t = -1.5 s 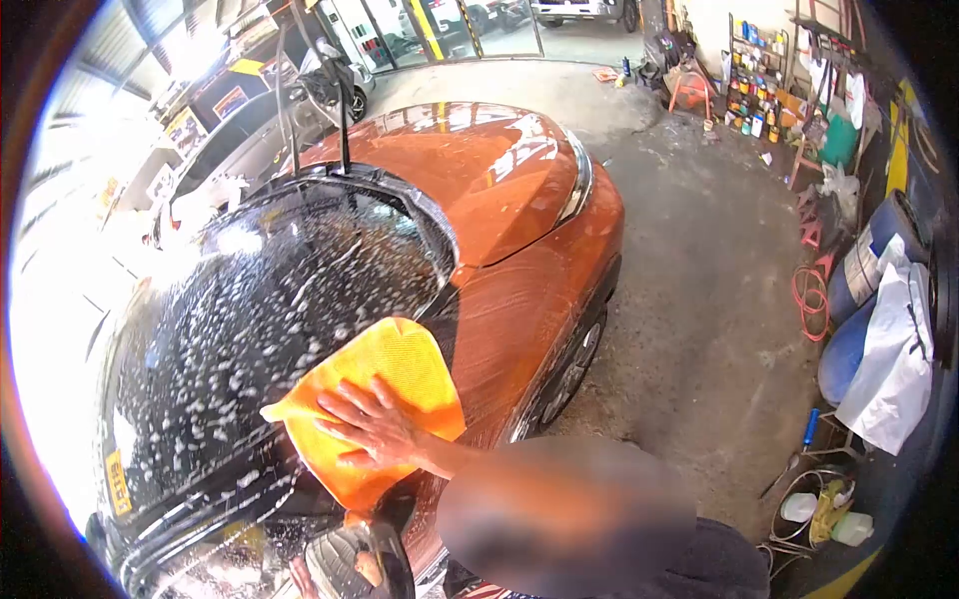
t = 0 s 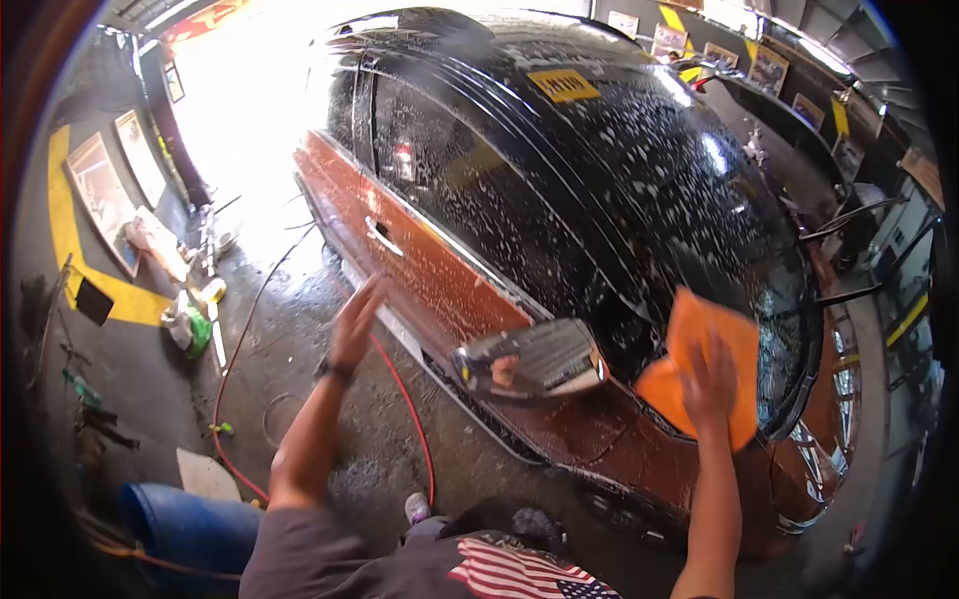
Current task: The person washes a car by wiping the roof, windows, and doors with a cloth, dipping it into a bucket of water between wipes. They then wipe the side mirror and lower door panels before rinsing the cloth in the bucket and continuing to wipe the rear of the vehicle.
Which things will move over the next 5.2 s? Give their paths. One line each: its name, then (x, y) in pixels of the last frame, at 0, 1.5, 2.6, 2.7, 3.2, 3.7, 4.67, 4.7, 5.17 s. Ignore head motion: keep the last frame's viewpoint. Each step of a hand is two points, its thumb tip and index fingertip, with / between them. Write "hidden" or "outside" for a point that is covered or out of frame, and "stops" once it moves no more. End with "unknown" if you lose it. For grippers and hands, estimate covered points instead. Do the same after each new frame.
orange and grey cloth: (701, 368) (531, 164) (513, 471) (529, 460) (566, 394) (545, 374) (464, 375) (432, 364) (501, 386)
left hand: (374, 301)/(377, 282) (286, 413)/(285, 414) (460, 367)/(483, 334) (480, 372)/(505, 336) (480, 341)/(512, 334) (355, 335)/(371, 342) (289, 380)/(290, 387) (287, 378)/(289, 384) (287, 422)/(289, 430)
right hand: (687, 373)/(693, 338) (528, 179)/(521, 126) (576, 498)/(624, 475) (579, 467)/(596, 435) (576, 341)/(603, 339) (559, 349)/(580, 338) (463, 357)/(502, 344) (431, 341)/(458, 320) (527, 324)/(550, 306)

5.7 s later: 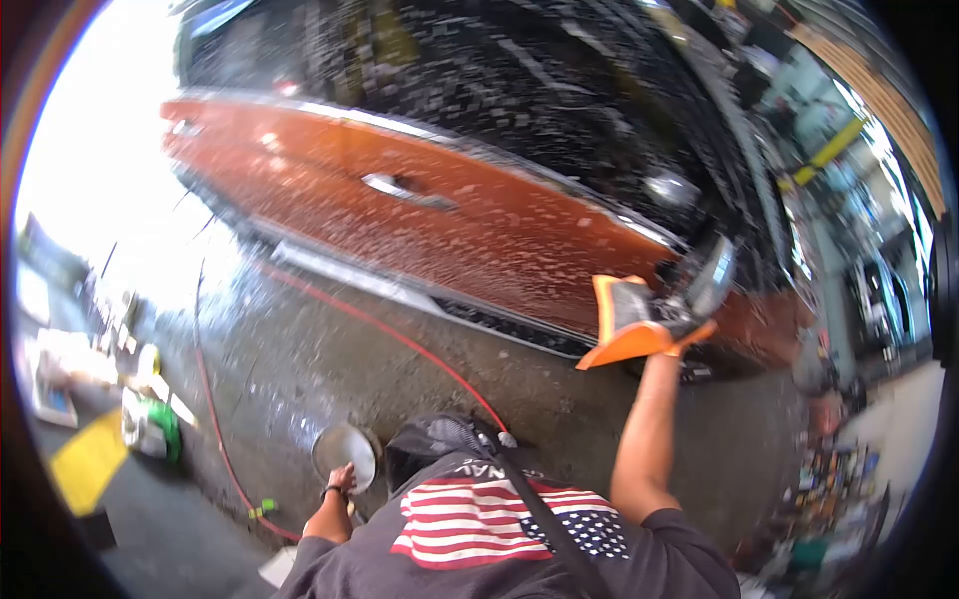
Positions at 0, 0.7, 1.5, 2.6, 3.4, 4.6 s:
orange and grey cloth: (638, 325) (775, 367) (393, 585) outside outside hidden
left hand: (352, 466)/(352, 469) (379, 409)/(374, 404) outside outside unknown
right hand: (712, 310)/(697, 291) (806, 368)/(804, 335) (387, 534)/(378, 531) (223, 557)/(228, 559) (250, 543)/(238, 534) (608, 332)/(609, 317)

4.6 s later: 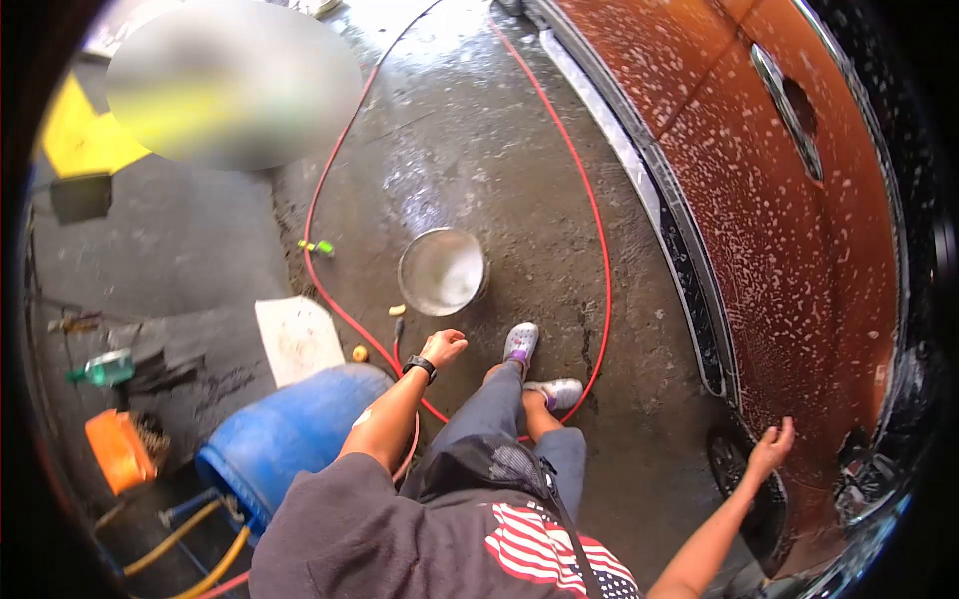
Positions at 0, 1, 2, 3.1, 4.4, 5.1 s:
light green cloth: hidden (439, 280) (728, 197) (683, 228) hidden (706, 334)
left hand: (465, 341)/(462, 333) (436, 265)/(442, 269) (737, 183)/(715, 150) (693, 221)/(680, 208) unknown
right hand: (776, 427)/(788, 417) (821, 356)/(835, 367) (830, 370)/(845, 380) (849, 361)/(867, 368) (862, 374)/(878, 385) (842, 351)/(869, 367)

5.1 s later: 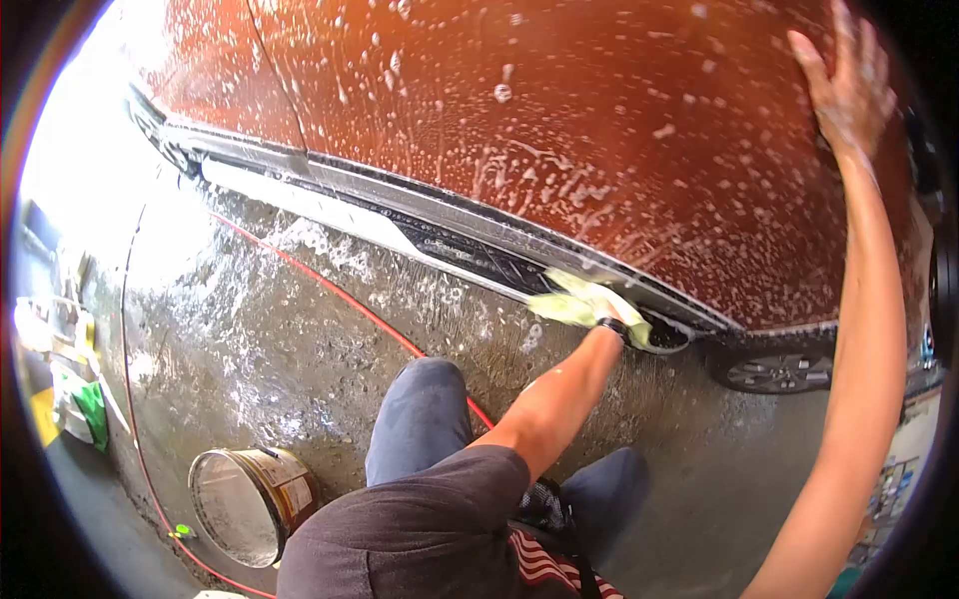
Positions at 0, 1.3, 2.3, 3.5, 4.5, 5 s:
light green cloth: (590, 307) (741, 354) (875, 336) (840, 331) (741, 329) (736, 189)

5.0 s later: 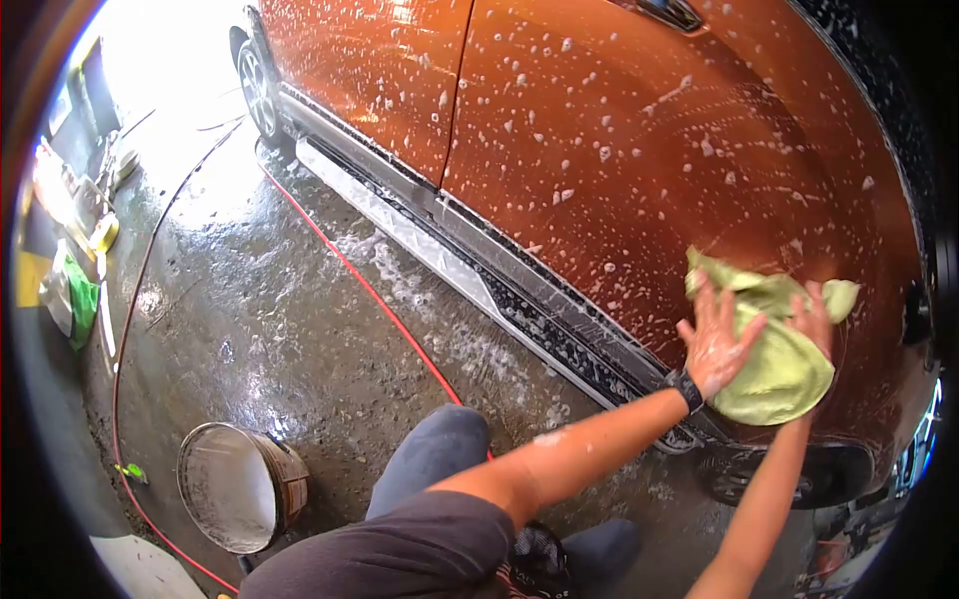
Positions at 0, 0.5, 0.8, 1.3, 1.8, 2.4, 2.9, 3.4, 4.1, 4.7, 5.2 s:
light green cloth: (767, 344) (445, 225) (562, 318) (532, 294) (481, 277) (648, 392) (532, 295) (620, 361) (765, 560) (889, 455) (835, 500)
left hand: (761, 320)/(723, 284) (439, 184)/(412, 205) (591, 303)/(556, 300) (534, 254)/(498, 242) (467, 261)/(474, 242) (620, 332)/(593, 327) (530, 249)/(523, 235) (648, 335)/(641, 312) (806, 525)/(807, 506) (872, 488)/(883, 462) (831, 500)/(827, 511)
right hand: (787, 326)/(801, 293) (861, 291)/(887, 268) (862, 290)/(888, 270) (873, 321)/(895, 299) (871, 322)/(893, 302) (871, 338)/(895, 320) (864, 343)/(892, 329) (649, 554)/(663, 543) unknown

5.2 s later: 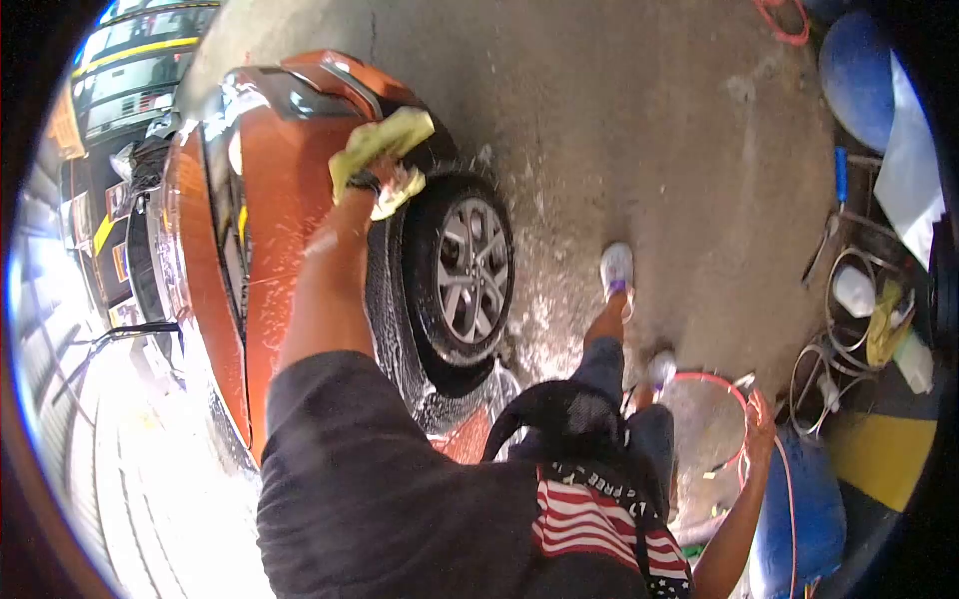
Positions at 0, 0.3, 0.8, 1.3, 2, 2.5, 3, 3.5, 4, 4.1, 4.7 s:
light green cloth: (381, 156) (401, 298) (483, 381) (460, 400) hidden hidden (436, 130) (442, 131) (416, 97) (403, 96) (326, 79)
left hand: (393, 180)/(401, 140) (427, 318)/(433, 286) (498, 404)/(497, 386) (470, 430)/(470, 409) unknown
right hand: (748, 407)/(756, 391) (723, 449)/(726, 440) (722, 476)/(726, 470) (706, 483)/(711, 475) (711, 431)/(712, 426) (732, 383)/(730, 385) (692, 238)/(692, 256) (677, 226)/(681, 249) (704, 246)/(703, 261) (702, 236)/(701, 252) (725, 269)/(724, 271)

